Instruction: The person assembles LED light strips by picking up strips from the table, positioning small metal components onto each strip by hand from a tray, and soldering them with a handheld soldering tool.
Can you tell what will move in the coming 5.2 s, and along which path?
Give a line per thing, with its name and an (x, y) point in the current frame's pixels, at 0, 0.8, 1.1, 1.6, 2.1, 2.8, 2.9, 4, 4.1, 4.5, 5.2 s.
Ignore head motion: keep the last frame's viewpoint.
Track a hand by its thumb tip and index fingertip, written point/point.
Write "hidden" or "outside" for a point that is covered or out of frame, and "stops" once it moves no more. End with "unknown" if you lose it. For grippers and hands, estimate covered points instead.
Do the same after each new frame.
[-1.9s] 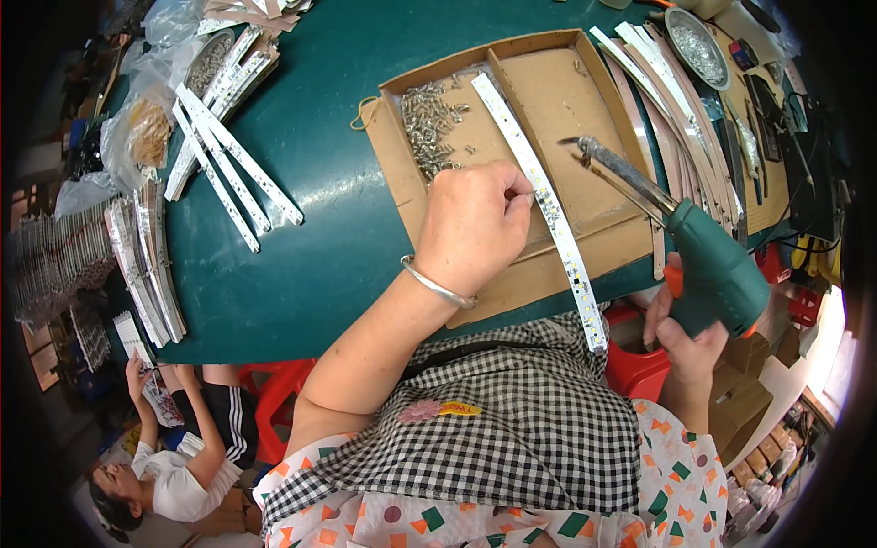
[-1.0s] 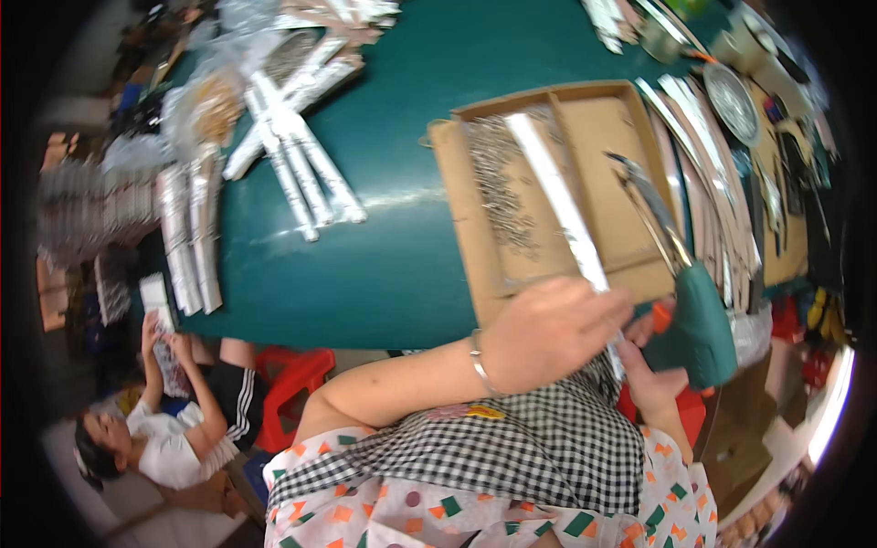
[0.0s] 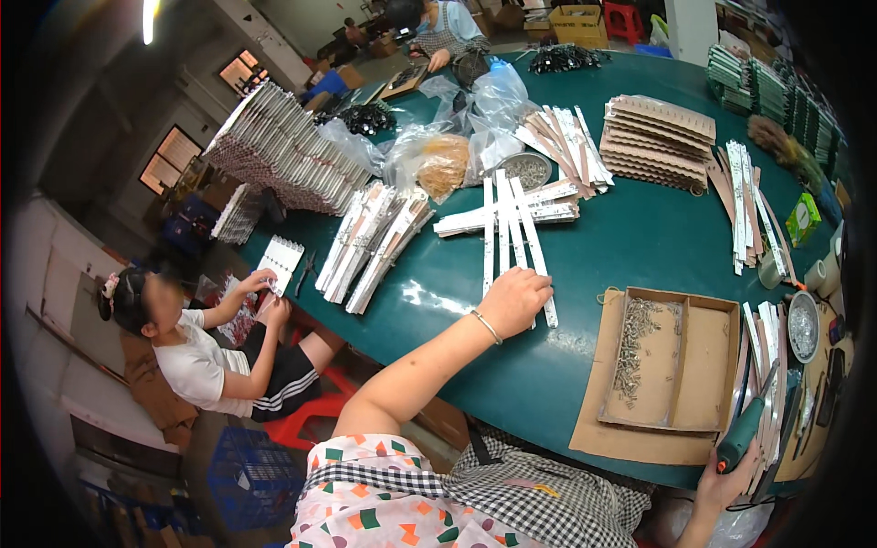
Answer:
green soldering gun: (743, 429) (757, 474) (760, 485) (685, 425) (681, 447) (709, 416) (709, 416) (713, 412) (711, 414) (724, 432) (729, 465)
white LED strip: hidden hidden (729, 409) (667, 369) (659, 377) (666, 389) (665, 389) (665, 390) (664, 390) (650, 395) (652, 395)
left hand: (537, 302)/(550, 293) (646, 346)/(646, 342) (640, 344)/(639, 342) (631, 376)/(636, 367) (634, 386)/(638, 376) (650, 445)/(660, 439) (651, 447)/(660, 440) (652, 441)/(659, 431) (649, 434)/(653, 425) (637, 380)/(644, 375) (637, 384)/(645, 383)
right hand: (724, 454)/(756, 434) (710, 477)/(733, 471) (694, 486)/(741, 464) (644, 443)/(688, 417) (650, 462)/(686, 438) (664, 445)/(681, 429) (664, 444)/(680, 428) (666, 438)/(682, 424) (667, 436)/(682, 424) (677, 454)/(696, 440) (681, 495)/(711, 463)

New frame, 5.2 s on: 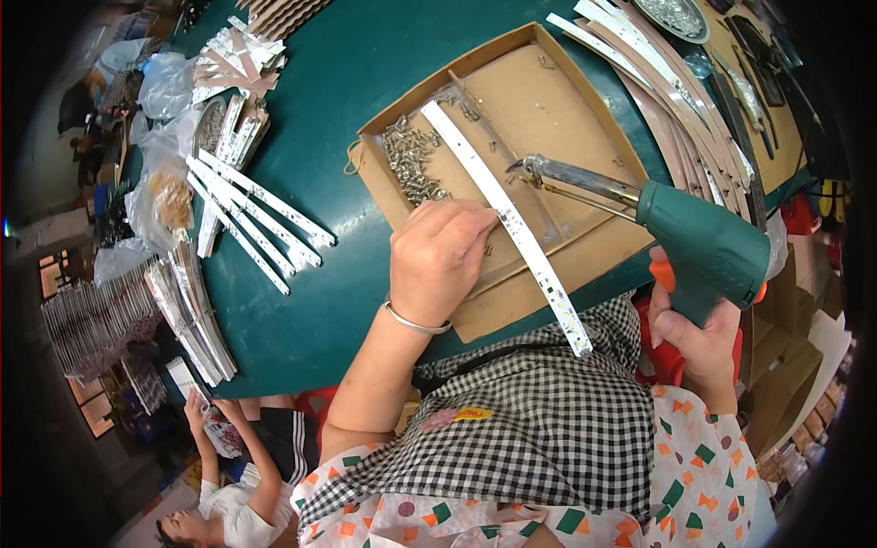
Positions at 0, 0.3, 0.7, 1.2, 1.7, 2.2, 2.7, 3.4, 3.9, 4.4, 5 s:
green soldering gun: (699, 240) (684, 247) (676, 242) (696, 226) (690, 223) (677, 226) (712, 203) (792, 113) (747, 134) (759, 131) (801, 187)
white LED strip: (513, 219) (510, 221) (511, 221) (509, 220) (510, 220) (511, 219) (511, 216) (513, 222) (323, 181) (269, 169) (279, 177)
left hand: (482, 220)/(488, 216) (484, 224)/(486, 220) (485, 225)/(486, 221) (487, 221)/(485, 218) (484, 220)/(485, 216) (483, 218)/(485, 216) (484, 217)/(486, 211) (548, 337)/(578, 314) (421, 288)/(441, 260) (319, 226)/(338, 210) (498, 194)/(493, 186)
right hand: (653, 321)/(669, 244) (649, 326)/(659, 261) (645, 319)/(652, 261) (663, 312)/(662, 244) (660, 309)/(654, 246) (655, 312)/(651, 246) (687, 293)/(677, 219) (751, 132)/(760, 127) (740, 171)/(761, 138) (751, 172)/(765, 148) (739, 207)/(771, 172)

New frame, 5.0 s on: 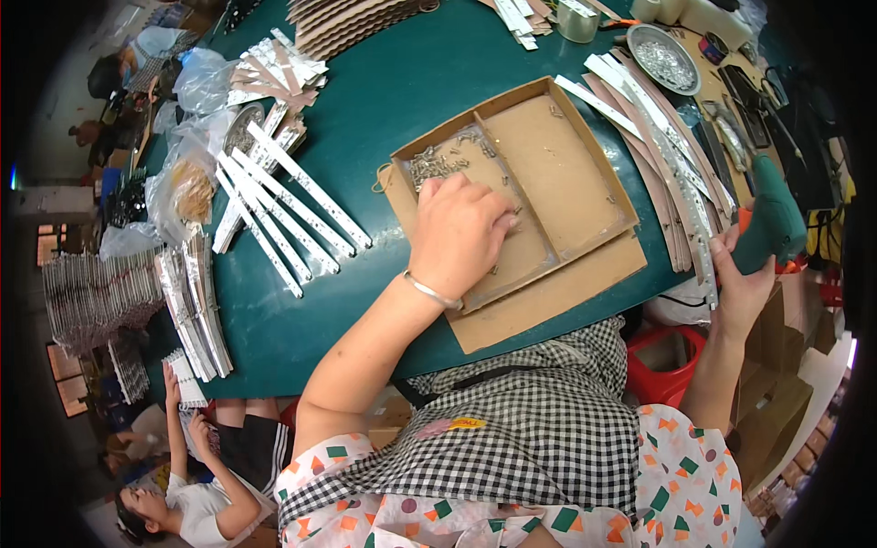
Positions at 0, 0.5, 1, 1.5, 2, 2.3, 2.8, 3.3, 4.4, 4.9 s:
green soldering gun: (774, 212) (681, 227) (702, 256) (622, 254) (601, 232) (595, 237) (657, 239) (676, 262) (669, 259) (746, 249)
white LED strip: (692, 205) (644, 201) (586, 199) (525, 240) (527, 238) (530, 235) (529, 243) stops
left hand: (506, 223)/(502, 214) (500, 217)/(496, 208) (492, 255)/(486, 241) (517, 273)/(516, 263) (551, 302)/(552, 287) (527, 292)/(525, 285) (502, 238)/(499, 234) (503, 237)/(500, 234) (503, 239)/(502, 238) (493, 247)/(494, 231)
right hand: (716, 237)/(747, 203) (650, 259)/(693, 220) (625, 292)/(643, 250) (582, 296)/(594, 258) (567, 293)/(575, 269) (562, 294)/(571, 269) (613, 297)/(624, 263) (641, 325)/(650, 270) (641, 329)/(643, 283) (709, 313)/(710, 248)

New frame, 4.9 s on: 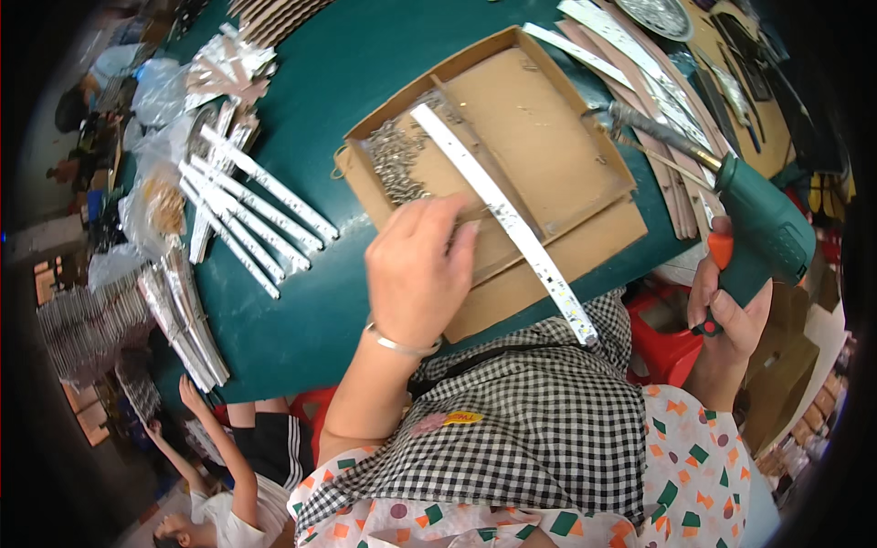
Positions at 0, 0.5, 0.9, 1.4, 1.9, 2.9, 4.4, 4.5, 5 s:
green soldering gun: (761, 219) (745, 206) (731, 181) (742, 216) (728, 228) (627, 243) (701, 232) (709, 231) (692, 243)
white LED strip: (510, 219) (498, 217) (305, 162) (253, 193) (265, 200) stops
white LED strip: hidden hidden hidden (581, 163) (562, 178) (513, 216) stops
left hand: (467, 226)/(465, 209) (547, 325)/(575, 292) (380, 253)/(395, 226) (296, 234)/(309, 210) (473, 151)/(471, 137) (484, 216)/(483, 206) (483, 219)/(490, 209) stops
right hand: (720, 295)/(718, 214) (698, 231)/(730, 200) (717, 208)/(736, 185) (661, 279)/(697, 212) (637, 292)/(676, 220) (576, 301)/(596, 284) (637, 296)/(657, 225) (652, 299)/(671, 222) (655, 324)/(666, 248)

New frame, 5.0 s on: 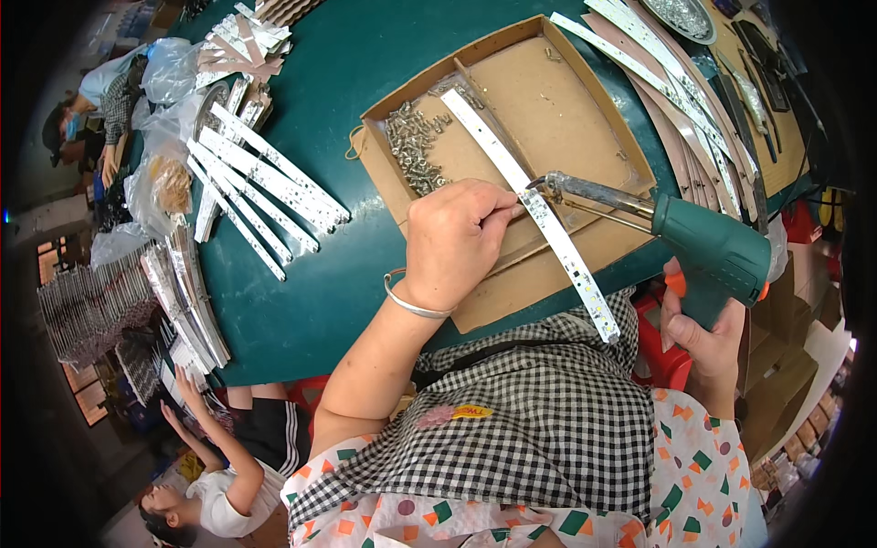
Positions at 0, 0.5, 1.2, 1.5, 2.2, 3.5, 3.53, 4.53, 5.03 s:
green soldering gun: (710, 247) (698, 238) (725, 230) (706, 234) (766, 222) (795, 180) (789, 175) (779, 138) (844, 273)
white LED strip: (539, 208) (539, 209) (539, 209) (539, 209) (539, 209) (255, 189) (254, 181) hidden hidden
right hand: (669, 325)/(684, 249) (660, 314)/(670, 254) (685, 309)/(688, 238) (674, 314)/(679, 245) (723, 303)/(718, 220) (749, 201)/(767, 196) (747, 190)/(760, 193) (760, 162)/(781, 144) (787, 253)/(818, 236)

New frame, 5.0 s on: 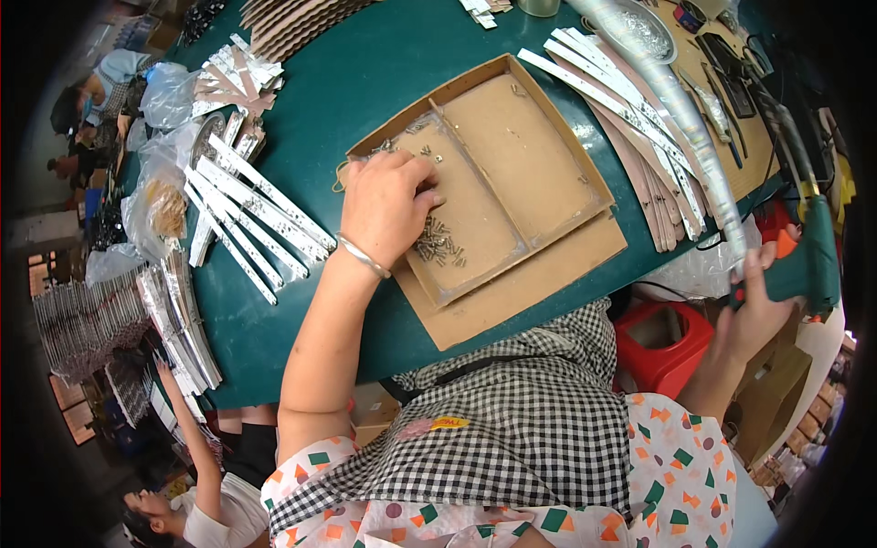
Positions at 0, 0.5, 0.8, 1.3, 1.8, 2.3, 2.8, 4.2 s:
green soldering gun: (814, 258) (669, 290) (720, 287) (738, 269) (729, 258) (709, 245) (703, 247) (662, 249)
white LED strip: (695, 130) (515, 235) stops
left hand: (430, 196)/(426, 188) (418, 181)/(416, 177) (520, 170)/(523, 158) (567, 187)/(563, 185) (541, 189)/(539, 182) (474, 225)/(475, 219) (476, 231)/(480, 222) (484, 235)/(483, 228)
right hand: (751, 250)/(783, 228) (592, 332)/(625, 270) (653, 299)/(682, 253) (671, 285)/(702, 245) (657, 285)/(690, 239) (634, 282)/(667, 228) (633, 285)/(663, 233) (631, 322)/(635, 271)

